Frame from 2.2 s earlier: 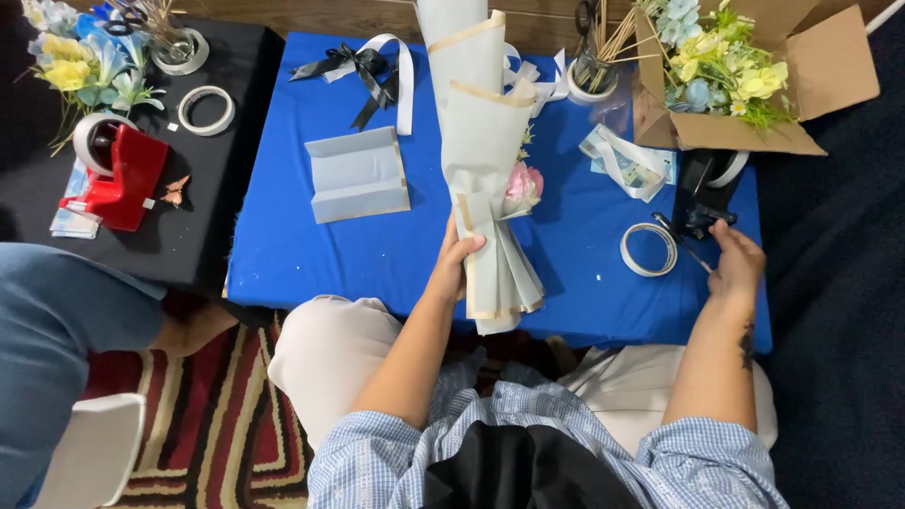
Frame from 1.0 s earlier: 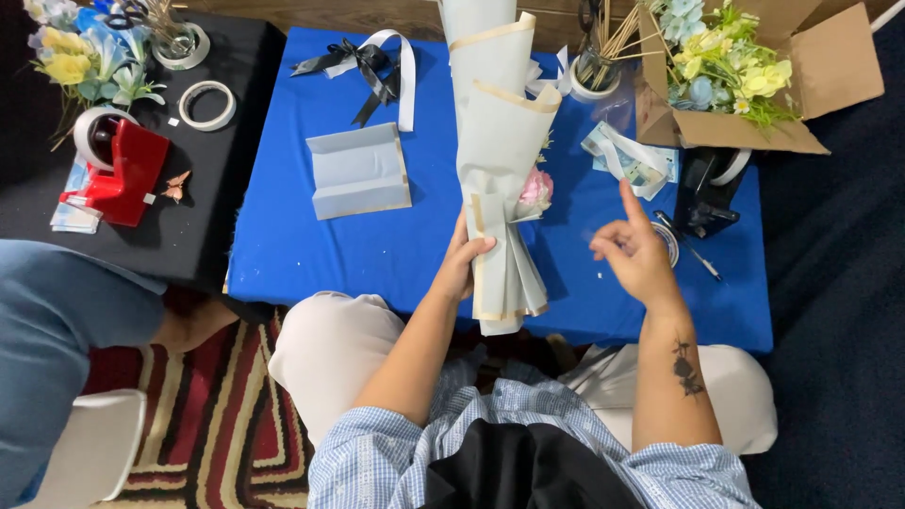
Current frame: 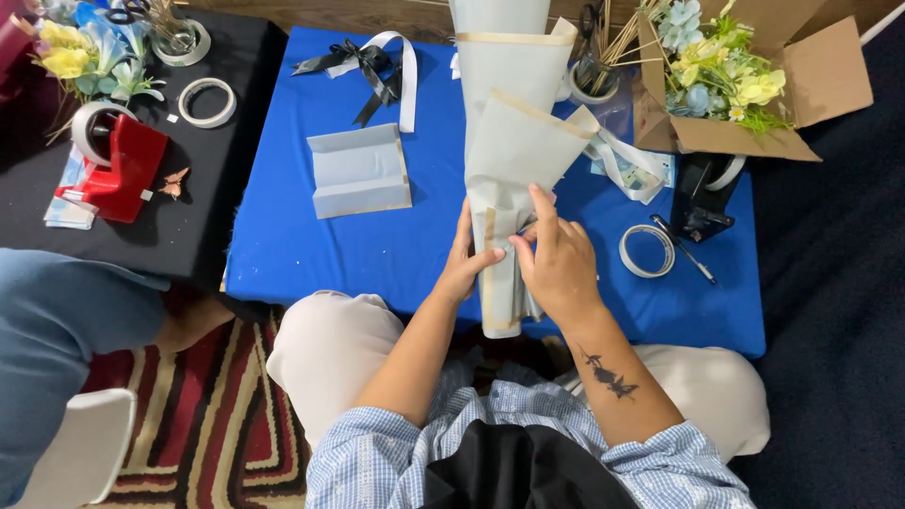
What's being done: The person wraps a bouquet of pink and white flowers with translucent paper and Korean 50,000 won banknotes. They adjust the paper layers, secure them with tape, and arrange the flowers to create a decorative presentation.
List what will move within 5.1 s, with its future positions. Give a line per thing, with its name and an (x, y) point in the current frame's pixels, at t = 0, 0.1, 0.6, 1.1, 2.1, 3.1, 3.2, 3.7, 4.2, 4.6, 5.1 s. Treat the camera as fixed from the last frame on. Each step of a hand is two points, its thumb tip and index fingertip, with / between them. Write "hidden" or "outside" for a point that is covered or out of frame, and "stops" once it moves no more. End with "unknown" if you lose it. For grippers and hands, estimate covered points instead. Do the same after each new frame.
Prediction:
wrapped banknote and flower bouquet: (512, 163) (512, 163) (510, 163) (509, 163) (507, 162) (505, 162) (507, 162) (501, 161) (518, 162) (566, 147) (549, 151)
left hand: (502, 245)/(466, 187) (503, 244)/(468, 185) (501, 238)/(464, 188) (502, 242)/(467, 188) (508, 251)/(473, 190) (500, 250)/(501, 214) (503, 251)/(502, 212) (485, 235)/(494, 211) (481, 226)/(495, 215) (451, 203)/(458, 188) (507, 246)/(484, 214)
right hand: (511, 237)/(531, 186) (509, 240)/(527, 191) (514, 260)/(533, 225) (510, 265)/(519, 246) (511, 251)/(513, 246) (497, 267)/(495, 256) (498, 266)/(498, 258) (495, 270)/(503, 246) (521, 285)/(521, 255) (536, 271)/(550, 237) (524, 281)/(542, 239)

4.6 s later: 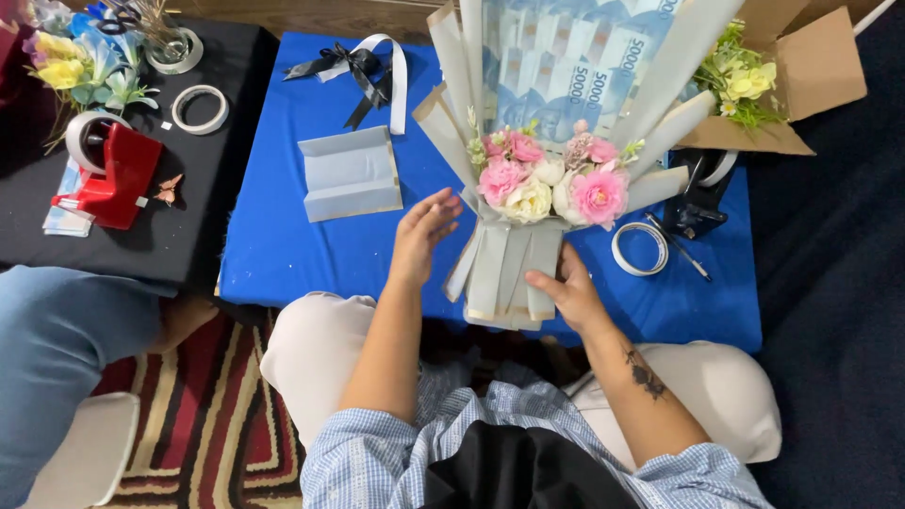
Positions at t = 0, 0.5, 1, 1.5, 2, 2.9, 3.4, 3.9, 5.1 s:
wrapped banknote and flower bouquet: (552, 148) (535, 152) (546, 145) (567, 127) (538, 136) (504, 168) stops
pleated translucent paper sheet with gold edge: (351, 174) (351, 174) (351, 174) (351, 174) (351, 174) (357, 185) (472, 194) (532, 241) (541, 269)
left hand: (440, 205)/(448, 190) (498, 248)/(475, 215) (516, 265)/(422, 187) (476, 320)/(487, 278) (427, 231)/(429, 215) (353, 198)/(358, 186) (444, 212)/(446, 222) (473, 231)/(471, 190) (538, 267)/(526, 234)
right hand: (527, 273)/(541, 238) (516, 282)/(535, 240) (522, 278)/(539, 235) (540, 261)/(559, 222) (527, 261)/(540, 224) (513, 260)/(528, 257) (575, 225)/(569, 253) (563, 231)/(563, 223) (536, 268)/(542, 253)

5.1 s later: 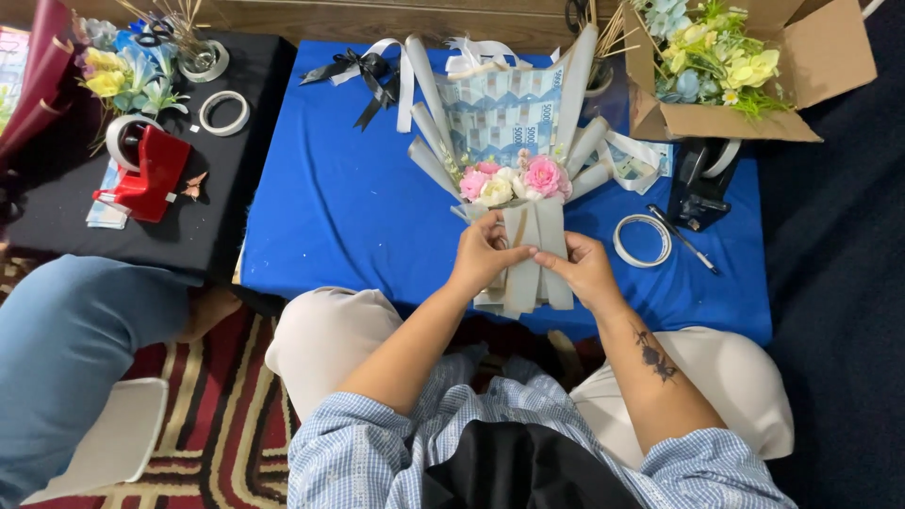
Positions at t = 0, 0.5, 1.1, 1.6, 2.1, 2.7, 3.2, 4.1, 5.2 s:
wrapped banknote and flower bouquet: (506, 164) (506, 164) (510, 164) (510, 165) (515, 158) (507, 157) (510, 149) (513, 156) (528, 159)
pleated translucent paper sheet with gold edge: (532, 254) (594, 237) (580, 235) (541, 238) (527, 274) (504, 274) (503, 260) (500, 268) (500, 277)
left hand: (530, 254)/(519, 222) (456, 234)/(451, 223) (512, 238)/(474, 234) (500, 239)/(468, 225) (498, 250)/(494, 237) (490, 253)/(493, 236) (487, 240)/(493, 209) (504, 265)/(451, 191) (510, 263)/(447, 186)
right hand: (528, 255)/(535, 241) (587, 232)/(595, 225) (574, 226)/(575, 221) (533, 234)/(535, 227) (533, 267)/(537, 254) (505, 244)/(514, 237) (514, 243)/(521, 233) (507, 244)/(522, 220) (517, 263)/(526, 232)

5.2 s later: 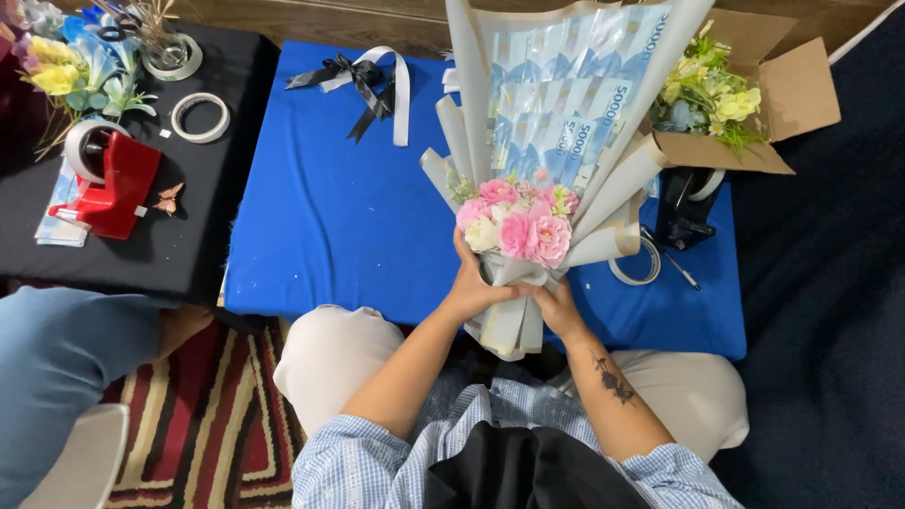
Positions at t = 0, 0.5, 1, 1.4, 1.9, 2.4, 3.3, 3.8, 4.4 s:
wrapped banknote and flower bouquet: (534, 181) (541, 183) (527, 182) (524, 185) (540, 188) (531, 188) (518, 185) (506, 182) (491, 172)
pleated translucent paper sheet with gold edge: (512, 300) (511, 301) (512, 301) (505, 303) (503, 306) (498, 306) (496, 301) (492, 295) (485, 282)
left hand: (530, 291)/(460, 210) (529, 288)/(464, 208) (521, 276)/(468, 212) (518, 274)/(472, 213) (524, 297)/(480, 211) (526, 287)/(476, 211) (523, 280)/(476, 218) (518, 272)/(470, 215) (495, 258)/(459, 214)
right hand: (523, 283)/(530, 251) (525, 284)/(531, 253) (532, 271)/(541, 235) (515, 272)/(543, 234) (514, 282)/(544, 237) (520, 278)/(515, 247) (513, 272)/(504, 249) (516, 277)/(552, 223) (716, 213)/(706, 223)

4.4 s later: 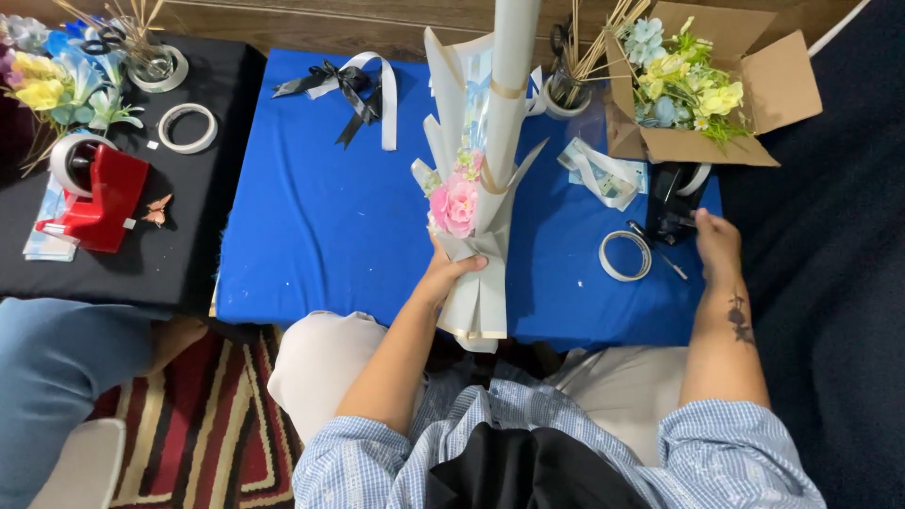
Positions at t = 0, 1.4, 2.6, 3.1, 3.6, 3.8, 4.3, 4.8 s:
pleated translucent paper sheet with gold edge: (475, 283) (472, 282) (484, 289) (481, 295) (486, 288) (489, 293) stops
strip of clear tape: hidden (680, 233) (504, 255) (503, 267) (515, 278) (507, 272) (509, 268) (503, 266)
left hand: (484, 258)/(448, 216) (493, 263)/(462, 225) (500, 264)/(453, 220) (505, 271)/(459, 218) (496, 266)/(449, 228) (507, 267)/(452, 217) stops
right hand: (704, 207)/(694, 217) (677, 237)/(687, 241) (514, 263)/(521, 269) (515, 268)/(521, 266) (524, 281)/(527, 282) (513, 276)/(519, 277) (518, 269)/(523, 271) (514, 267)/(526, 269)

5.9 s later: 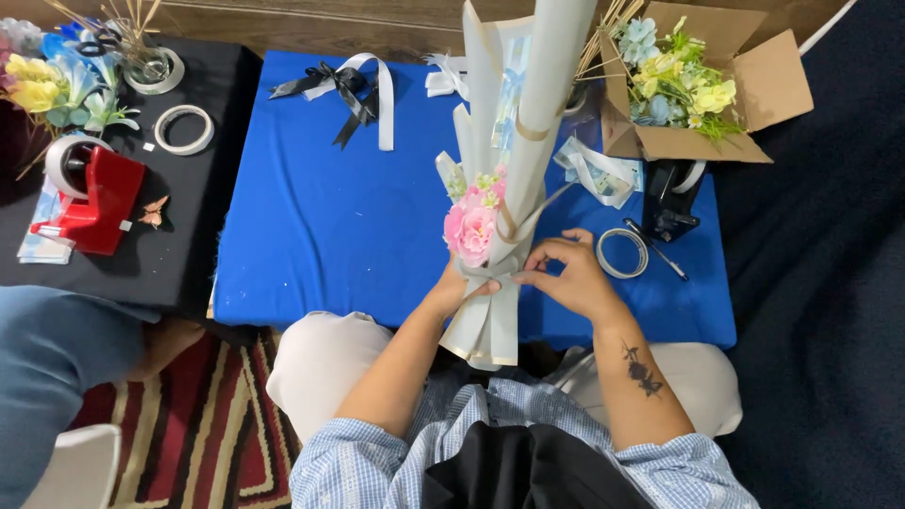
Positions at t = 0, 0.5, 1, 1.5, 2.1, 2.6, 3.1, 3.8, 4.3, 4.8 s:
wrapped banknote and flower bouquet: (503, 181) (501, 181) (494, 182) (483, 177) (496, 168) (505, 169) (491, 172) (489, 172) (482, 174) (470, 176)
pleated translucent paper sheet with gold edge: (485, 304) (481, 308) (479, 300) (502, 294) (503, 290) (501, 292) (502, 291) (496, 294) (483, 296) (477, 295)
left hand: (515, 282)/(476, 221) (509, 285)/(497, 254) (514, 278)/(495, 254) (517, 271)/(456, 217) (500, 278)/(433, 220) (508, 275)/(456, 210) (496, 275)/(456, 218) (497, 280)/(461, 214) (493, 269)/(447, 216) (485, 259)/(442, 218)
right hand: (515, 280)/(531, 272) (514, 282)/(530, 259) (517, 259)/(524, 247) (497, 290)/(521, 246) (509, 281)/(535, 230) (508, 286)/(535, 224) (545, 254)/(531, 226) (505, 275)/(530, 223) (491, 286)/(515, 268) (497, 280)/(489, 262)

